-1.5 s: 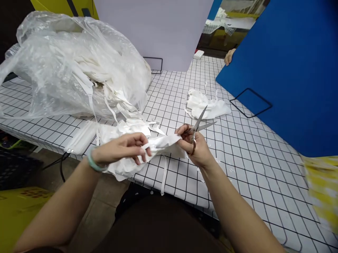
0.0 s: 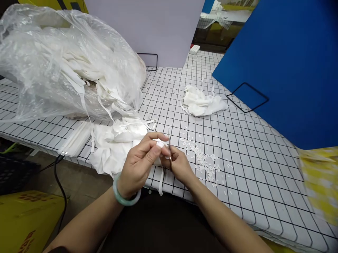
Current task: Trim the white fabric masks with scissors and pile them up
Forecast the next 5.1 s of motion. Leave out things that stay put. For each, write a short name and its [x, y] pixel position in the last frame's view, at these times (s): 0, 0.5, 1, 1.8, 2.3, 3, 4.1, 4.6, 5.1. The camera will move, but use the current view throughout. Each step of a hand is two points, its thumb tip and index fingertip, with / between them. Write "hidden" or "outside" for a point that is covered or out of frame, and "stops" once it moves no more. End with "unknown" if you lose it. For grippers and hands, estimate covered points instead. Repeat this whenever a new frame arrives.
metal scissors: [170, 153] [181, 167] [189, 166] [182, 170] [189, 171] [224, 173] hidden hidden hidden
white fabric mask: [156, 146] [160, 155] [166, 153] [162, 148] [164, 147] [170, 149] hidden hidden [200, 185]
left hand: [160, 146]/[168, 156] [168, 159]/[175, 169] [167, 158]/[174, 167] [173, 165]/[180, 173] [181, 164]/[188, 172] [207, 164]/[213, 174] unknown
right hand: [158, 157]/[165, 156] [168, 181]/[177, 173] [176, 174]/[187, 174] [171, 179]/[190, 184] [177, 177]/[199, 186] [199, 171]/[201, 169] unknown

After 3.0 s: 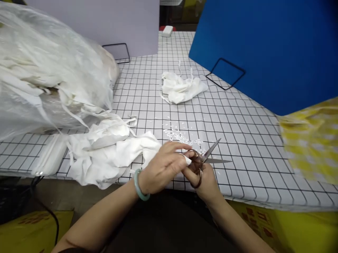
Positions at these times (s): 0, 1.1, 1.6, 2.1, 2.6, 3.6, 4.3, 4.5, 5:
metal scissors: [203, 160] hidden hidden hidden [157, 131] [152, 163] [160, 176] [160, 175] [165, 174]
white fabric mask: [146, 148] hidden hidden [157, 188] [131, 168] [130, 173] [148, 165] [148, 164] [152, 164]

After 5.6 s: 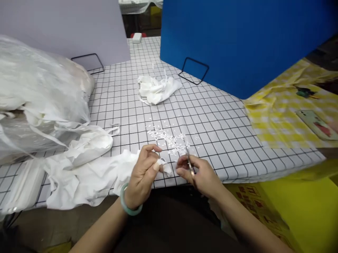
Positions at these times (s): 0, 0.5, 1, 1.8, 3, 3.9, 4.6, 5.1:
metal scissors: [190, 163] [145, 173] [139, 163] [150, 183] [169, 165] [161, 36] [154, 148] [133, 163]
white fabric mask: [132, 167] [138, 169] [137, 167] [141, 166] [143, 167] [148, 60] [153, 87] [153, 87]
left hand: [152, 163]/[158, 175] [108, 183]/[120, 185] [121, 181]/[134, 185] [128, 187]/[137, 197] [116, 179]/[127, 186] [130, 53]/[135, 39] [138, 167]/[142, 162] [120, 165]/[130, 162]
right hand: [172, 170]/[180, 170] [128, 183]/[135, 171] [121, 185]/[129, 171] [138, 208]/[163, 197] [153, 175]/[161, 167] [150, 56]/[156, 54] [144, 158]/[149, 151] [127, 168]/[131, 164]

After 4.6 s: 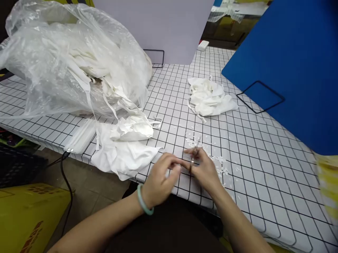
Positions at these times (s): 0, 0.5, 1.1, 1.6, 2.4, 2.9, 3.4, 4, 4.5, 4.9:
metal scissors: [193, 155] [175, 159] [178, 164] [209, 145] [198, 176] [198, 178] [200, 180] [241, 183] [278, 185] [281, 194]
white fabric mask: [124, 156] [125, 157] [143, 170] [161, 173] [161, 165] [165, 165] [168, 163] [179, 165] [181, 176] [175, 178]
white fabric mask: [134, 127] [134, 127] [134, 127] [134, 127] [134, 127] [134, 127] [134, 127] [134, 127] [150, 131] [141, 125]
left hand: [182, 166]/[185, 163] [165, 155]/[171, 157] [180, 178]/[186, 187] [179, 169]/[186, 178] [189, 163]/[192, 179] [192, 168]/[195, 184] [196, 171]/[199, 187] [219, 171]/[218, 185] [145, 137]/[151, 132] [147, 141]/[154, 139]
right hand: [180, 159]/[186, 155] [168, 161]/[172, 160] [167, 172]/[169, 161] [187, 150]/[197, 146] [187, 189]/[200, 188] [188, 191]/[205, 195] [191, 191]/[211, 199] [222, 187]/[219, 182] [240, 188]/[246, 196] [246, 201]/[255, 216]

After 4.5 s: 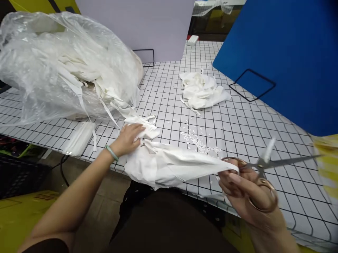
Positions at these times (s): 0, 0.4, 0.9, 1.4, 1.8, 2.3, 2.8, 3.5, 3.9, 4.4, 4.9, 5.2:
metal scissors: [262, 166] [263, 173] [170, 148] [171, 133] [183, 151] [187, 164] [187, 163] [203, 170] [201, 181] [261, 82] [190, 110] [146, 114]
white fabric mask: [166, 164] [172, 168] [157, 172] [165, 175] [170, 177] [170, 177] [168, 178] [153, 166] [158, 172] [181, 123] [200, 89] [200, 89]
white fabric mask: [144, 129] [135, 123] stops
left hand: [140, 135]/[146, 129] [142, 138]/[149, 136] [149, 156]/[143, 157] [165, 153]/[169, 169] [166, 141]/[173, 152] [173, 152]/[180, 161] [174, 155]/[182, 162] [196, 160]/[203, 169] [146, 152]/[146, 154] [192, 89]/[200, 80] [163, 131]/[168, 132] [127, 117]/[134, 116]
right hand: [228, 173]/[235, 180] [232, 183]/[243, 198] [156, 151]/[159, 148] [155, 145]/[160, 141] [166, 156]/[172, 153] [175, 174]/[194, 178] [174, 172]/[193, 178] [192, 171]/[213, 187] [185, 186]/[191, 173] [218, 93]/[226, 92] [180, 114]/[185, 113] [147, 122]/[148, 119]

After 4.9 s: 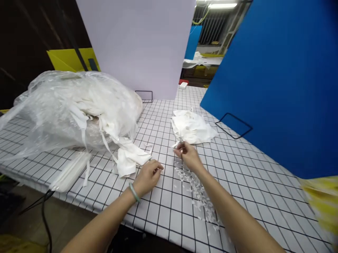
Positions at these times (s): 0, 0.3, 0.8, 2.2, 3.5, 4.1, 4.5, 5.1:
metal scissors: [182, 148] [142, 149] [162, 212] [177, 191] [186, 221] [209, 216] [193, 186] [189, 155]
white fabric mask: [130, 157] [130, 158] [137, 183] [132, 204] [138, 198] [143, 196] [156, 202] [136, 194]
left hand: [157, 169]/[162, 169] [123, 152]/[130, 151] [120, 181]/[122, 177] [158, 201]/[167, 211] [177, 211]/[183, 228] [202, 210]/[204, 222] [180, 157]/[183, 173] [143, 148]/[147, 153]
right hand: [173, 151]/[178, 150] [142, 157]/[144, 154] [148, 209]/[154, 210] [154, 204]/[163, 200] [173, 235]/[197, 245] [198, 222]/[213, 239] [171, 196]/[177, 190] [166, 157]/[173, 158]

